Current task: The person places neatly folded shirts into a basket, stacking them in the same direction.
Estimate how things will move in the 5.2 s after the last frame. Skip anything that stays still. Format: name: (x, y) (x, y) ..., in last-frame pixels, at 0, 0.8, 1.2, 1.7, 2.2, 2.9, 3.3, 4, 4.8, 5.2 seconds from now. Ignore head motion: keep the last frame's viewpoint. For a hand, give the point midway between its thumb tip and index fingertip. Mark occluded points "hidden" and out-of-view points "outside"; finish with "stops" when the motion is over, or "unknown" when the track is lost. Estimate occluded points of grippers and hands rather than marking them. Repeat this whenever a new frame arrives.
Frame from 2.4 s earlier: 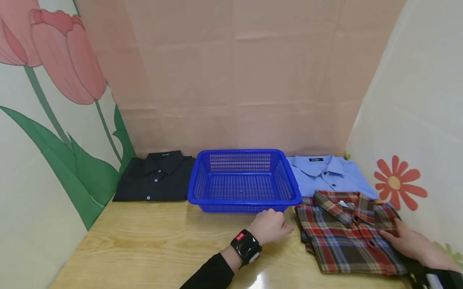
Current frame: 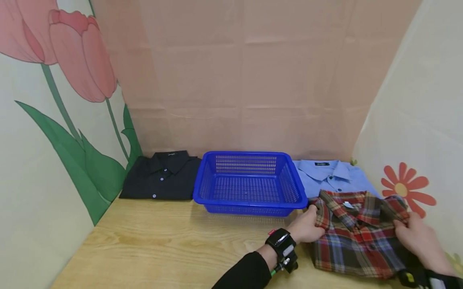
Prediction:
folded red plaid shirt: (361, 233) (368, 210) (356, 203) (332, 196) (314, 189) (297, 180) (286, 177) (271, 176) (257, 180) (257, 181)
left hand: (333, 218) (339, 193) (324, 179) (315, 185) (298, 182) (284, 177) (273, 173) (260, 170) (247, 171) (251, 177)
right hand: (414, 224) (427, 198) (411, 189) (380, 181) (364, 173) (346, 162) (332, 157) (310, 159) (290, 173) (289, 180)

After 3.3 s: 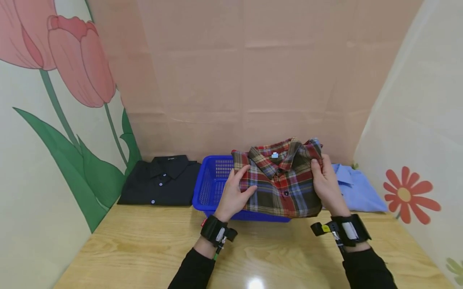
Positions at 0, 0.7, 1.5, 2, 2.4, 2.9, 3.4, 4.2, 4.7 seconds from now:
folded red plaid shirt: (279, 179) (265, 179) (251, 183) (252, 184) (251, 185) (252, 187) stops
left hand: (266, 175) (253, 173) (242, 174) (245, 181) (244, 182) (242, 185) (239, 188) (238, 186) (243, 196)
right hand: (326, 158) (304, 160) (285, 175) (284, 182) (284, 188) (284, 189) (284, 192) (283, 197) (286, 202)

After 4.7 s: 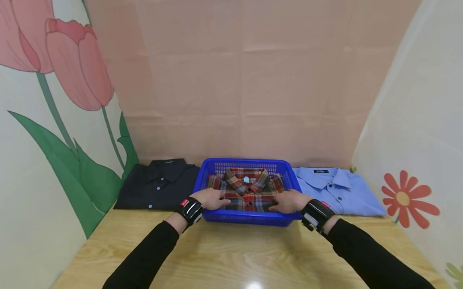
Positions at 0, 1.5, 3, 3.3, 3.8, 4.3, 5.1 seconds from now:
left hand: (240, 200) (243, 189) (206, 180) (196, 181) (175, 187) (159, 198) (146, 201)
right hand: (283, 206) (276, 193) (225, 199) (209, 211) (198, 224) (190, 230) (187, 219)

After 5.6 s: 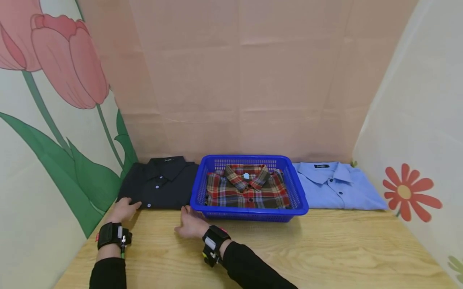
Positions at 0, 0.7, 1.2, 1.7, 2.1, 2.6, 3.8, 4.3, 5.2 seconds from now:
folded black shirt: (157, 185) (155, 194) (155, 194) (155, 200) (155, 202) (155, 201) (153, 199) (151, 195) (159, 183)
left hand: (146, 202) (137, 206) (133, 202) (136, 202) (137, 207) (139, 206) (142, 195) (141, 191) (147, 179)
right hand: (190, 217) (192, 224) (192, 212) (190, 217) (197, 213) (194, 209) (180, 205) (177, 201) (187, 187)

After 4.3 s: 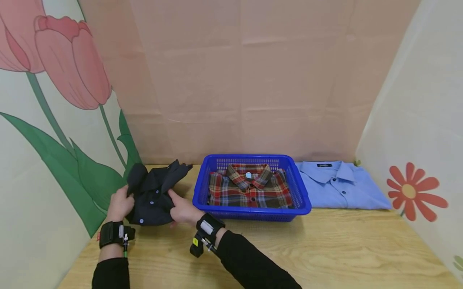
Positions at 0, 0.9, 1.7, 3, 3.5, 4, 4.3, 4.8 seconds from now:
folded black shirt: (153, 195) (162, 183) (179, 175) (229, 175) (241, 178) (247, 183) stops
left hand: (144, 191) (150, 179) (168, 172) (219, 171) (231, 175) (237, 178) (237, 181) (228, 177)
right hand: (180, 201) (189, 187) (217, 173) (271, 175) (285, 175) (290, 179) (292, 180) (297, 179)

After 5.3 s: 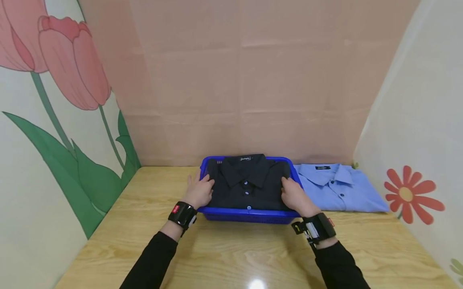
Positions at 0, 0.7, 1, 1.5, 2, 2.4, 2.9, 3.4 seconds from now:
left hand: (226, 187) (244, 189) (244, 193) (244, 194) (242, 195) (242, 190) (247, 186) unknown
right hand: (294, 183) (278, 189) (277, 192) (276, 195) (275, 194) (275, 191) (282, 189) unknown

